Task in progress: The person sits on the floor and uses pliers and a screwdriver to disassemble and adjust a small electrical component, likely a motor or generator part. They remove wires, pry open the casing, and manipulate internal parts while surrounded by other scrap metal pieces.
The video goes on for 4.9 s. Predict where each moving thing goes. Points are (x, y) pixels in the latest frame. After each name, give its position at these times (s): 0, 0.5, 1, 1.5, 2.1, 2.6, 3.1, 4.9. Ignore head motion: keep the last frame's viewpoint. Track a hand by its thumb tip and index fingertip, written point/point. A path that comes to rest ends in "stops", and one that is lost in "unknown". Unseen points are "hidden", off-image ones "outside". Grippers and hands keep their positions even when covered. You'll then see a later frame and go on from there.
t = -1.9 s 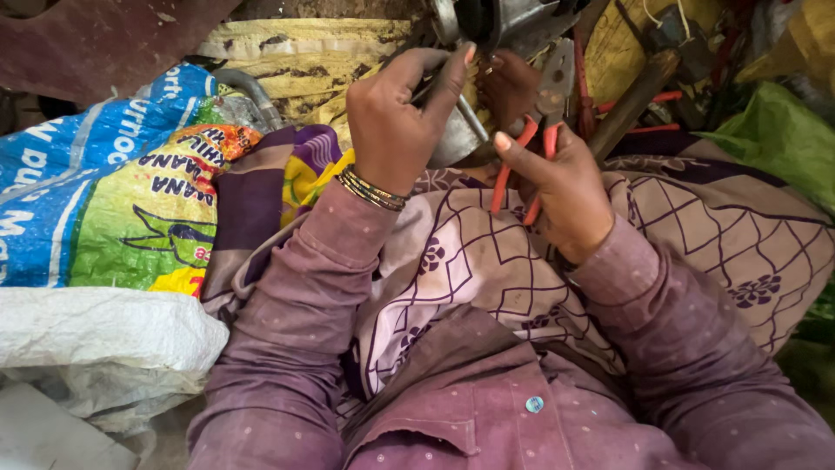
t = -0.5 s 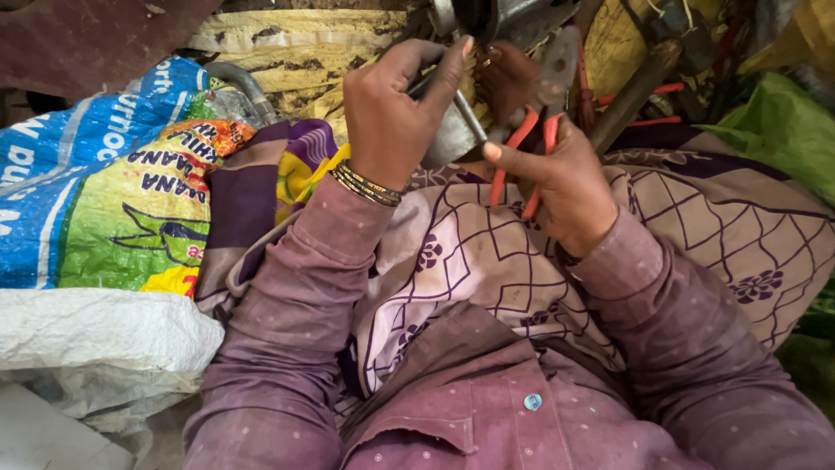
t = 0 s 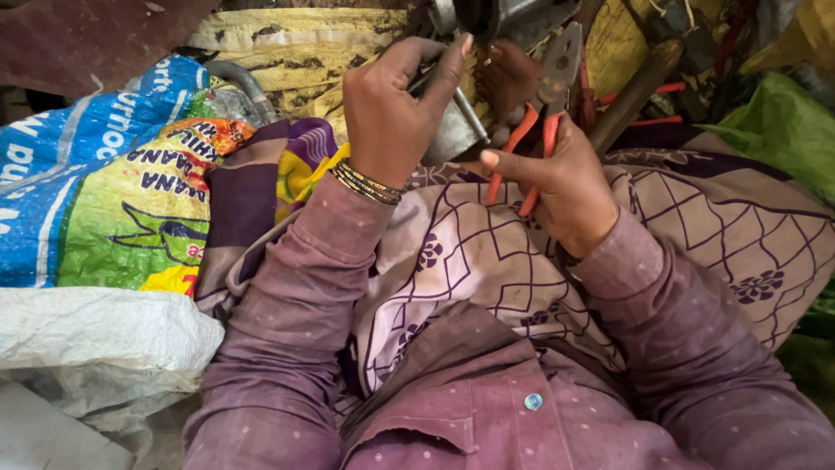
red-handled pliers: (547, 103) (546, 105) (542, 106) (549, 102) (538, 108) (539, 102) (542, 102) (647, 165)
right hand: (500, 159)/(510, 104) (496, 137)/(508, 59) (488, 142)/(505, 58) (487, 165)/(508, 64) (490, 136)/(498, 74) (482, 156)/(503, 59) (489, 164)/(511, 74) (657, 133)/(627, 119)

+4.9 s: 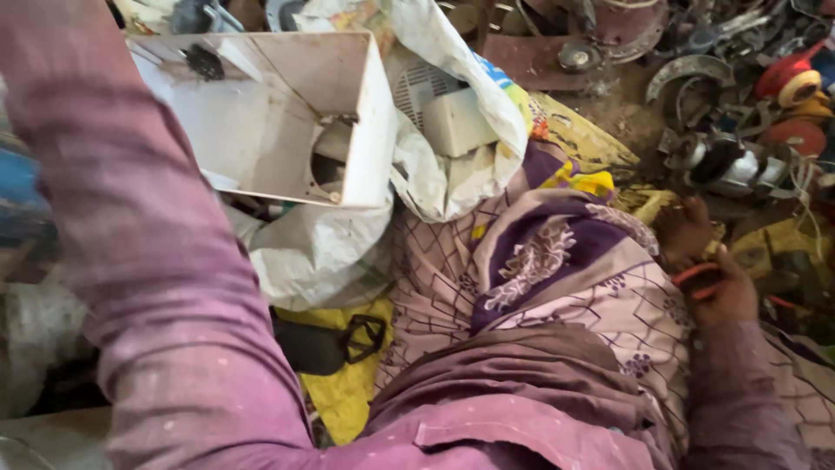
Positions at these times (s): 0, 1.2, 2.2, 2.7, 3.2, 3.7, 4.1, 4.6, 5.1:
red-handled pliers: (711, 274) (724, 211) (687, 192) stops
small electric motor with white wires: (731, 166) (731, 166) (652, 99) (644, 103) (652, 99) (658, 90) (615, 93) (599, 78) (599, 78)
large curved metal casing: (746, 176) (746, 176) (660, 114) (657, 117) (673, 107) (695, 87) (623, 93) (600, 85) (600, 85)
right hand: (726, 237)/(703, 224) (744, 199)/(726, 199) (713, 174)/(710, 165) (693, 186)/(688, 180) (686, 185)/(685, 180) (682, 195)/(681, 190) (682, 184)/(681, 180) (686, 180)/(684, 177) (679, 185)/(676, 182)

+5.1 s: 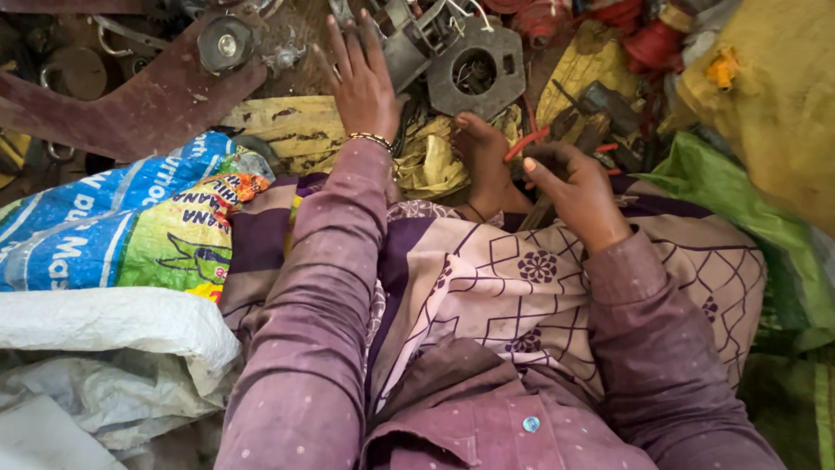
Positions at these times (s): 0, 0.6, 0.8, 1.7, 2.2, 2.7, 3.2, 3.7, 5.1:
small electric motor with white wires: (403, 43) (387, 61) stops
large curved metal casing: (404, 55) (375, 32) (371, 45) (344, 36) (350, 34) (413, 56) (451, 78) (617, 102) (584, 79)
left hand: (403, 90)/(360, 15) (387, 47)/(339, 37) (372, 55)/(329, 55) (288, 24)/(285, 25) (326, 52)/(324, 14) (356, 17)/(408, 19) (397, 38)/(439, 35) (449, 49)/(440, 56) (353, 110)/(346, 64)
right hand: (524, 160)/(523, 150) (525, 168)/(526, 154) (525, 168)/(525, 154) (523, 161)/(523, 150) (526, 167)/(528, 157) (524, 170)/(525, 158) (522, 166)/(524, 156) (562, 129)/(543, 118) (572, 133)/(547, 133)

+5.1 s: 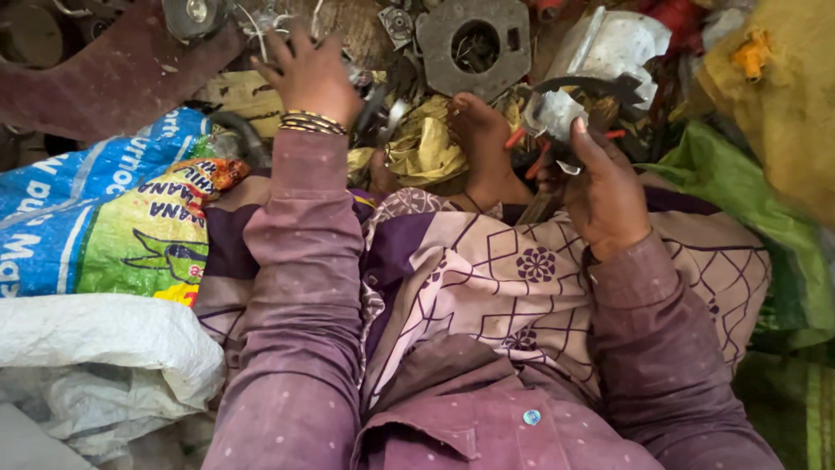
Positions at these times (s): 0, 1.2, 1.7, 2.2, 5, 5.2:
large curved metal casing: (604, 65) (622, 59) (620, 62) (620, 56) (702, 61) (709, 61)
left hand: (345, 85)/(338, 32) (386, 33)/(389, 28) unknown
right hand: (585, 125)/(558, 123) (601, 123)/(568, 122) (600, 123)/(567, 122) (601, 121)/(570, 121) (689, 109)/(648, 114) (691, 102)/(646, 113)

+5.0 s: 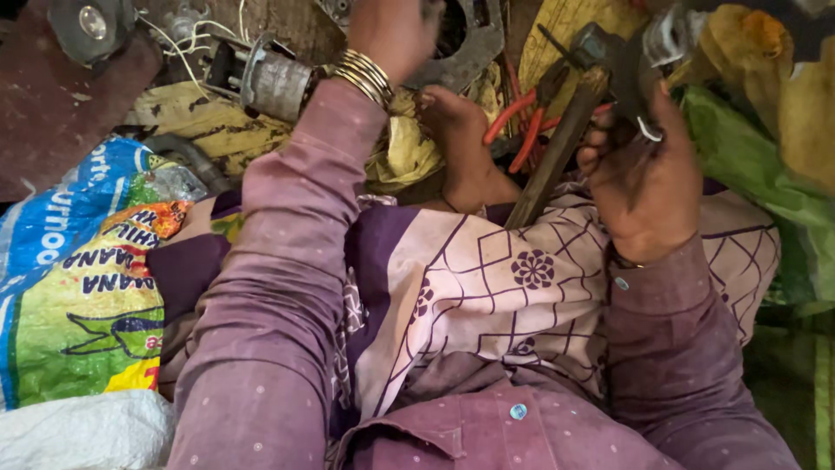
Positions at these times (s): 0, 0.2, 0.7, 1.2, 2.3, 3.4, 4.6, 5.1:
large curved metal casing: (678, 33) (686, 33) (655, 48) (527, 90) (494, 195) (483, 188) (440, 178) (386, 184)
small curved metal fragment: hidden hidden (446, 27) (466, 92) hidden hidden hidden hidden
left hand: (442, 15)/outside (464, 40)/(470, 13) outside (440, 70)/(498, 66) (422, 164)/(502, 145) (384, 173)/(493, 151) (357, 164)/(456, 166) (330, 162)/(417, 171)
right hand: (669, 89)/(624, 98) (669, 82)/(621, 98) (669, 77)/(617, 58) (580, 122)/(557, 128) (744, 206)/(588, 114) (693, 185)/(572, 104) (569, 160)/(563, 134) outside/(738, 94)

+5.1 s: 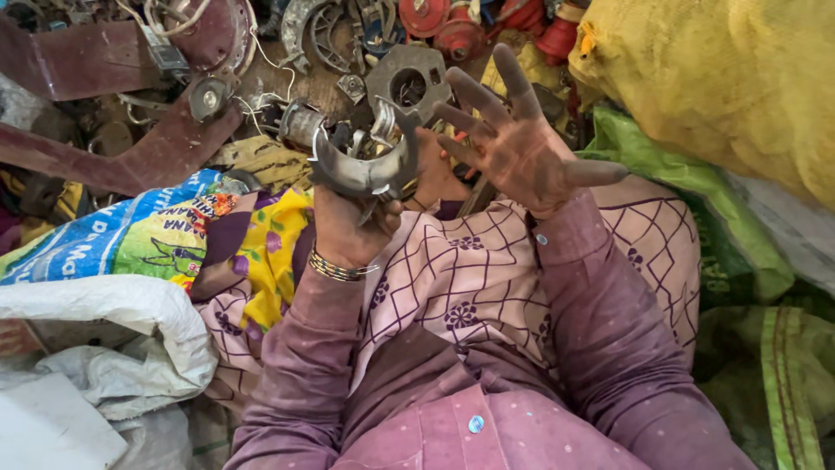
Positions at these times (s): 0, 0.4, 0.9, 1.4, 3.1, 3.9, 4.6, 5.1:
small electric motor with white wires: (301, 125) (301, 125) (301, 125) (301, 125) (301, 125) (341, 98) (363, 110) (375, 92)
large curved metal casing: (365, 163) (320, 145) outside outside hidden hidden hidden hidden
left hand: (327, 149)/(385, 153) (280, 136)/(354, 113) outside outside unknown
right hand: (634, 170)/(497, 36) (579, 102)/(500, 68) (548, 55)/(501, 72) (557, 62)/(515, 76) (555, 72)/(520, 79) (516, 18)/(495, 36) (488, 51)/(474, 60) (480, 48)/(463, 58)

